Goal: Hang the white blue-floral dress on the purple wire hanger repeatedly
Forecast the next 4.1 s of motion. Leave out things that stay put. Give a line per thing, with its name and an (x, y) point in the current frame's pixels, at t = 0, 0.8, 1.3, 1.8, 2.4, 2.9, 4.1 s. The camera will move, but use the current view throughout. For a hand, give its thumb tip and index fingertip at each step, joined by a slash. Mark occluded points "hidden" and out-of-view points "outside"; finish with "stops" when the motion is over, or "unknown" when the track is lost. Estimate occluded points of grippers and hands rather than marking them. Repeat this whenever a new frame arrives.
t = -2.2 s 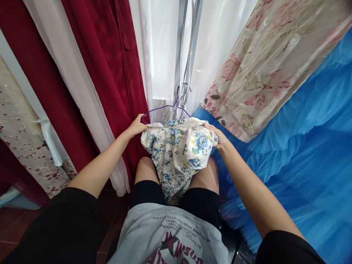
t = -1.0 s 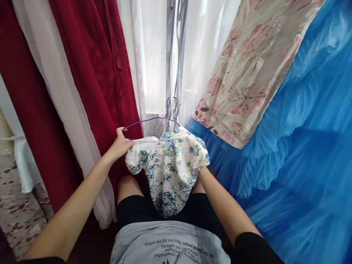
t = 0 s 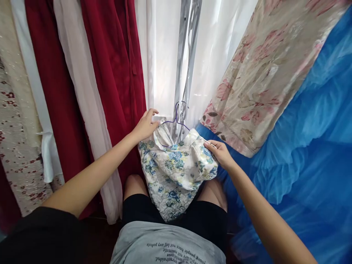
white blue-floral dress: (175, 167) (173, 156) (179, 160) (185, 164) (178, 171) (178, 170) (181, 166)
purple wire hanger: (175, 126) (167, 114) (182, 116) (203, 119) (185, 131) (191, 129) (191, 129)
left hand: (157, 121)/(159, 115) (146, 120)/(144, 126) unknown
right hand: (206, 142)/(204, 145) (209, 111)/(195, 117) (183, 142)/(178, 139) (243, 140)/(238, 145) (229, 149)/(228, 162) (190, 171)/(189, 179) (191, 155)/(191, 159)

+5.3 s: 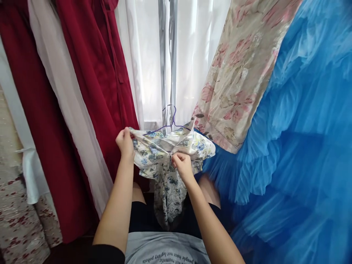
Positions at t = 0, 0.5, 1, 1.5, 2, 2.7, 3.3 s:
white blue-floral dress: (169, 165) (189, 173) (180, 196) (196, 210) (188, 216) (164, 180) (162, 175)
left hand: (127, 127)/(132, 132) (164, 164)/(164, 167) (179, 167)/(179, 171) (183, 208)/(181, 189) (170, 208)/(163, 204) (133, 156)/(133, 156) (133, 136)/(132, 140)
right hand: (172, 157)/(172, 164) (215, 170)/(210, 172) (190, 169)/(174, 182) (193, 186)/(189, 182) (198, 207)/(187, 198) (188, 153)/(183, 153) (186, 158)/(183, 160)

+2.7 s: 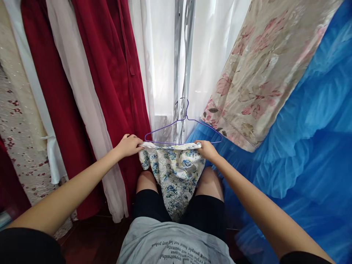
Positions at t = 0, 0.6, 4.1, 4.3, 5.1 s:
white blue-floral dress: (173, 172) (172, 167) hidden (171, 169) (182, 166)
left hand: (144, 147)/(143, 147) (145, 128)/(143, 132) unknown
right hand: (198, 148)/(193, 148) (197, 153)/(193, 155) (208, 192)/(198, 196) (180, 177)/(181, 183) (189, 184)/(186, 191)

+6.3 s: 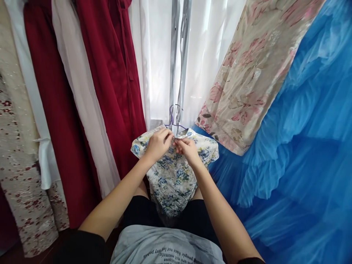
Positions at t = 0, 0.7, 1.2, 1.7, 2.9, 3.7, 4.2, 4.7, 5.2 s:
white blue-floral dress: (173, 170) (177, 165) (180, 162) (175, 175) (189, 191) (175, 168) (171, 166) (171, 167) (143, 174)
purple wire hanger: (173, 127) (173, 127) (173, 127) (173, 127) (173, 127) (166, 131) (169, 127) (170, 125) (129, 124)
left hand: (173, 134)/(174, 137) (140, 142)/(140, 148) (141, 143)/(133, 140) (154, 158)/(148, 161) unknown
right hand: (176, 140)/(173, 145) (181, 162)/(177, 166) (173, 168)/(169, 173) (178, 167)/(174, 171) (216, 165)/(220, 170) (190, 132)/(189, 130) (187, 132)/(188, 133) (198, 134)/(201, 140) (165, 148)/(160, 148)

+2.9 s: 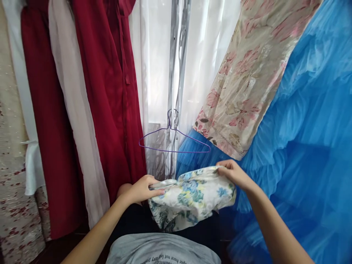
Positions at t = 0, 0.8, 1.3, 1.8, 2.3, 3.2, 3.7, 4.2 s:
white blue-floral dress: (190, 198) (175, 174) (170, 172) (171, 174) (142, 181) (175, 168) (176, 179) (168, 173)
purple wire hanger: (173, 139) (168, 138) (170, 133) (172, 131) (130, 130) (182, 125) (183, 137) (183, 137)
right hand: (216, 171)/(220, 176) (189, 137)/(188, 135) (186, 138)/(187, 139) (198, 140)/(201, 146) (166, 155)/(161, 155) (209, 136)/(205, 138) (228, 152)/(227, 149) (173, 182)/(176, 186)

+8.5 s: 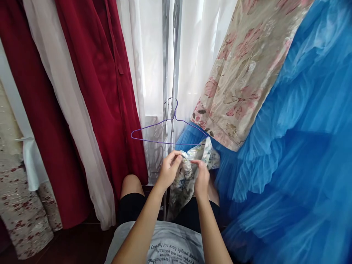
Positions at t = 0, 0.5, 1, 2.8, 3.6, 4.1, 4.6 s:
white blue-floral dress: (190, 176) (176, 190) (163, 175) (172, 165) hidden hidden (162, 170)
left hand: (181, 156)/(183, 157) (171, 188)/(173, 191) unknown
right hand: (202, 162)/(195, 164) (183, 159)/(182, 161) (180, 147)/(181, 145) (209, 132)/(199, 143) (230, 229)/(196, 200) (207, 209)/(188, 207) (174, 174)/(175, 178)

